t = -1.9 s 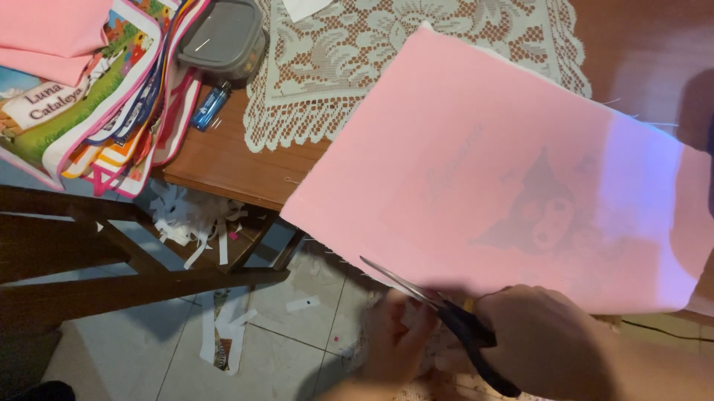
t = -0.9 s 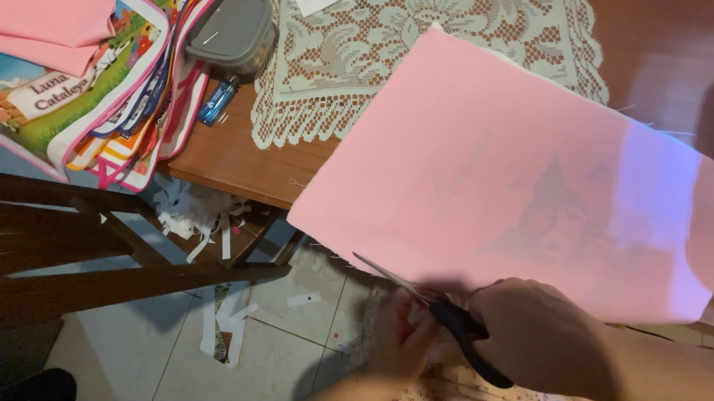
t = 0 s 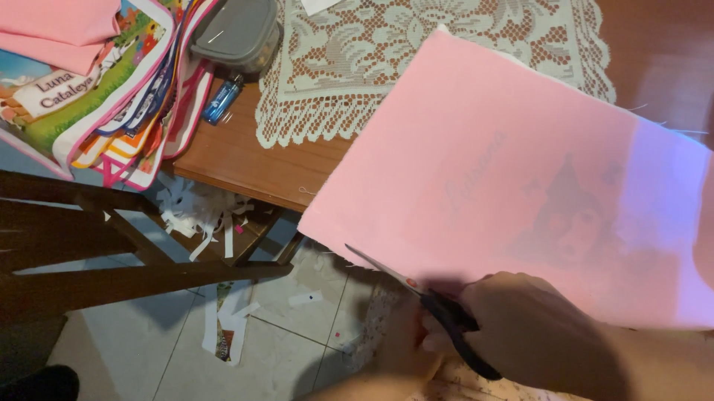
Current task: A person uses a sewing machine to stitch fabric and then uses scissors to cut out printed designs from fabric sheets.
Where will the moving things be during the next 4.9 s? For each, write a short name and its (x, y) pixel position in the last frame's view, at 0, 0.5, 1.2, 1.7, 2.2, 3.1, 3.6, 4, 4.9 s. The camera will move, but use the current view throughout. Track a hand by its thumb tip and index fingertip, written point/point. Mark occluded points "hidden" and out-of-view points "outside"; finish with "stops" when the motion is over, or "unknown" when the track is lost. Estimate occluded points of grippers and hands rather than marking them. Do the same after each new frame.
black-handled scissors: (430, 297) (423, 291) (423, 298) (418, 293) (408, 287) (396, 280) (380, 275) (373, 271) (466, 232)
pink fabric sheet with faint cartoon print: (514, 194) (517, 195) (513, 198) (512, 198) (513, 193) (506, 186) (503, 184) (502, 180) (491, 193)
left hand: (443, 312)/(459, 305) (435, 325)/(435, 331) (371, 267)/(381, 258) (370, 270)/(381, 251) (374, 273)/(390, 278) (374, 275)/(383, 284) (372, 273)/(378, 274) (372, 273)/(375, 291) (313, 258)/(317, 239)
right hand: (435, 341)/(420, 314) (431, 332)/(446, 322) (427, 347)/(472, 333) (419, 343)/(444, 322) (416, 332)/(432, 316) (420, 305)/(430, 320) (391, 307)/(415, 305) (369, 314)/(413, 301) (497, 269)/(493, 245)

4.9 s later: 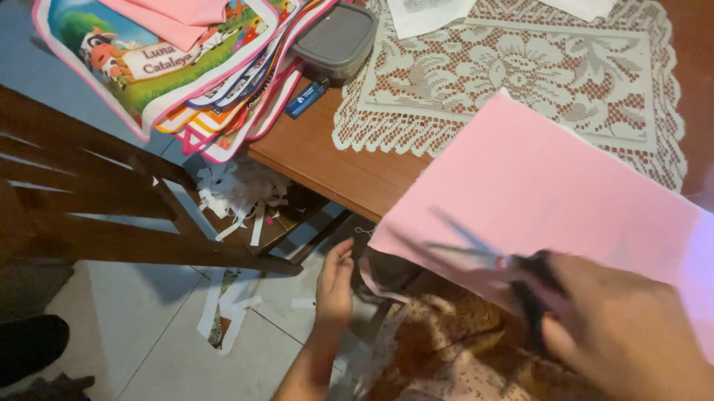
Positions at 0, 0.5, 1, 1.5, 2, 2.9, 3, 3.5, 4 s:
black-handled scissors: (513, 266) (561, 186) (570, 189) (483, 357) (414, 317) (621, 141) (593, 127) (560, 104) outside
pink fabric sheet with faint cartoon print: (547, 234) (576, 209) (576, 213) (564, 221) (561, 226) (592, 238) (591, 242) (575, 207) (564, 178)
left hand: (349, 260)/(353, 242) (407, 243)/(420, 248) (388, 264)/(400, 260) (388, 279)/(393, 278) (387, 289)/(388, 289) (460, 295)/(475, 292) (489, 347)/(511, 346) (518, 337)/(515, 279) (469, 285)/(458, 285)
right hand: (541, 308)/(540, 285) (560, 219)/(595, 186) (562, 219)/(587, 192) outside (412, 355)/(427, 363) (610, 183)/(665, 189) (577, 166)/(636, 164) (563, 143)/(604, 138) (652, 276)/(653, 256)

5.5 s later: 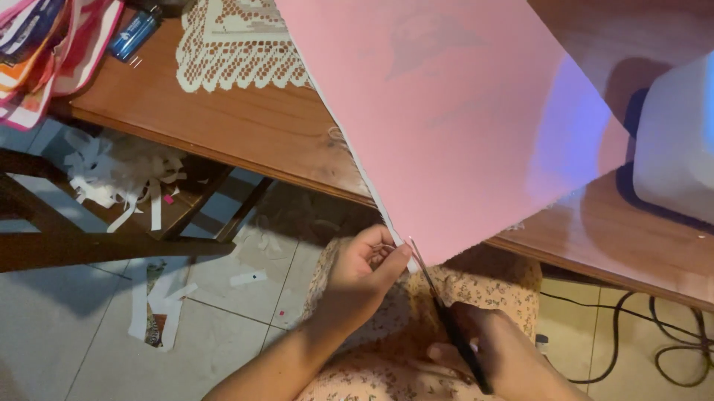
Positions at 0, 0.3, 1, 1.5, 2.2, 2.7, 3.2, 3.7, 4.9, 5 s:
black-handled scissors: (442, 310) (439, 312) (445, 320) (444, 316) (445, 312) (445, 309) (441, 305) (443, 303) (441, 298) (438, 294)
pink fabric sheet with faint cartoon print: (457, 100) (454, 103) (457, 100) (455, 107) (454, 112) (451, 117) (453, 127) (451, 131) (452, 140) (451, 140)
left hand: (411, 248)/(389, 269) (411, 250)/(385, 271) (412, 258)/(393, 279) (415, 262)/(397, 284) (422, 274)/(426, 284) (421, 284)/(419, 296) (417, 266)/(417, 283) (421, 275)/(421, 289) (400, 262)/(400, 274) (403, 264)/(396, 283)
right hand: (425, 347)/(455, 351) (422, 349)/(451, 354) (427, 356)/(464, 365) (423, 354)/(460, 359) (430, 348)/(472, 357) (431, 346)/(476, 353) (428, 350)/(470, 349) (433, 349)/(473, 347) (430, 340)/(450, 335) (426, 342)/(445, 329)

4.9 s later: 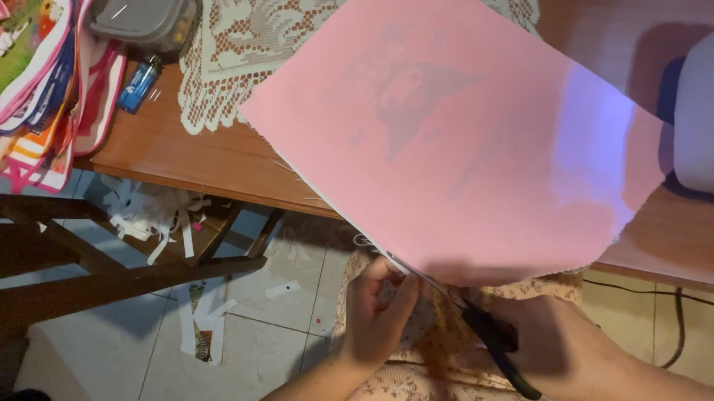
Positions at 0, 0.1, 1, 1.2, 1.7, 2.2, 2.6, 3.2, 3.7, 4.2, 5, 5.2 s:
black-handled scissors: (465, 310) (462, 304) (459, 302) (450, 294) (459, 306) (449, 302) (445, 304) (443, 299) (433, 295) (428, 291) (421, 289) (413, 284)
left hand: (416, 278)/(418, 290) (420, 279)/(415, 299) (429, 284)/(437, 292) (428, 285)/(425, 300) (402, 272)/(407, 283) (398, 276)/(399, 294) (399, 278)/(397, 296) (393, 277)/(399, 289) (393, 276)/(393, 291) (398, 278)/(394, 290) (401, 281)/(403, 284) (405, 277)/(402, 292)
right hand: (458, 356)/(479, 348) (454, 357)/(474, 341) (456, 349)/(484, 329) (443, 347)/(452, 305) (456, 349)/(487, 352) (440, 340)/(418, 285) (439, 345)/(428, 297) (446, 347)/(478, 334) (427, 348)/(462, 330) (426, 347)/(466, 325) (422, 339)/(475, 329) (417, 333)/(463, 325)

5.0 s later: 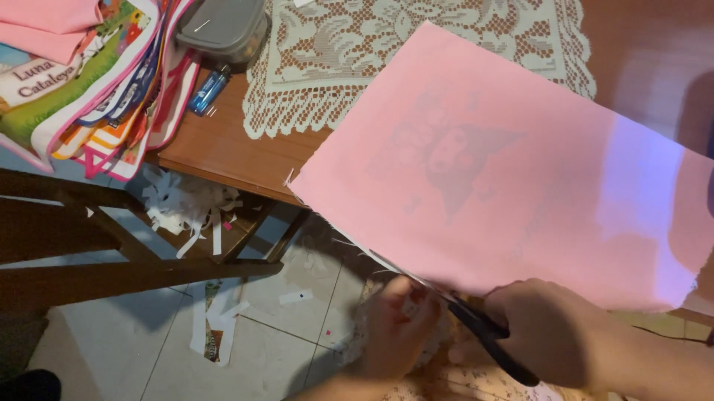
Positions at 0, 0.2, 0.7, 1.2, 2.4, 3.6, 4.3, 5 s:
black-handled scissors: (454, 305) (447, 299) (453, 306) (440, 302) (431, 293) (405, 279) (389, 273) (383, 270)
pink fabric sheet with faint cartoon print: (502, 178) (499, 179) (499, 180) (500, 183) (491, 186) (493, 186) (493, 185) (487, 183)
left hand: (433, 295)/(434, 299) (437, 292)/(432, 307) (394, 274)/(387, 298) (401, 281)/(401, 297) (410, 281)/(413, 290) (414, 288)/(413, 292) (418, 291)/(419, 285) (417, 286)/(433, 281)
right hand: (454, 355)/(508, 350) (449, 348)/(496, 345) (456, 356)/(495, 350) (436, 354)/(485, 345) (439, 337)/(446, 335) (401, 329)/(441, 326) (383, 322)/(419, 314) (379, 311)/(407, 307)

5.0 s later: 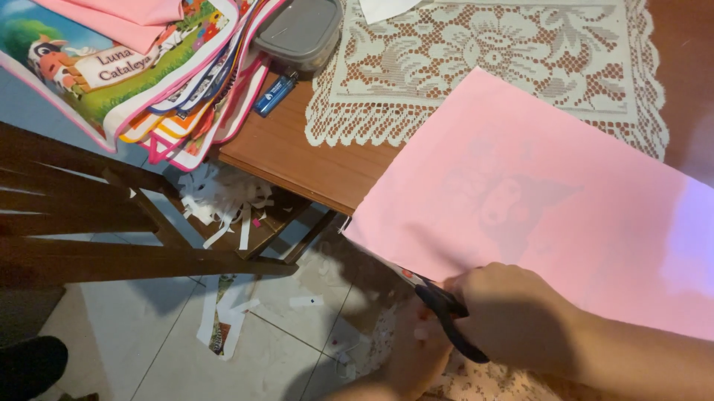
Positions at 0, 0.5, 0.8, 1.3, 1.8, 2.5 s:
black-handled scissors: (426, 290) (415, 284) (409, 281) (400, 276) (395, 272) (389, 276)
left hand: (459, 312)/(474, 308) (448, 308)/(457, 305) (452, 313)/(457, 303) (462, 312)/(465, 300) (459, 317)/(463, 306) (437, 318)/(430, 308)
right hand: (420, 331)/(447, 331) (435, 319)/(446, 325) (417, 319)/(438, 329) (435, 306)/(433, 317) (396, 310)/(426, 310) (404, 315)/(439, 299)

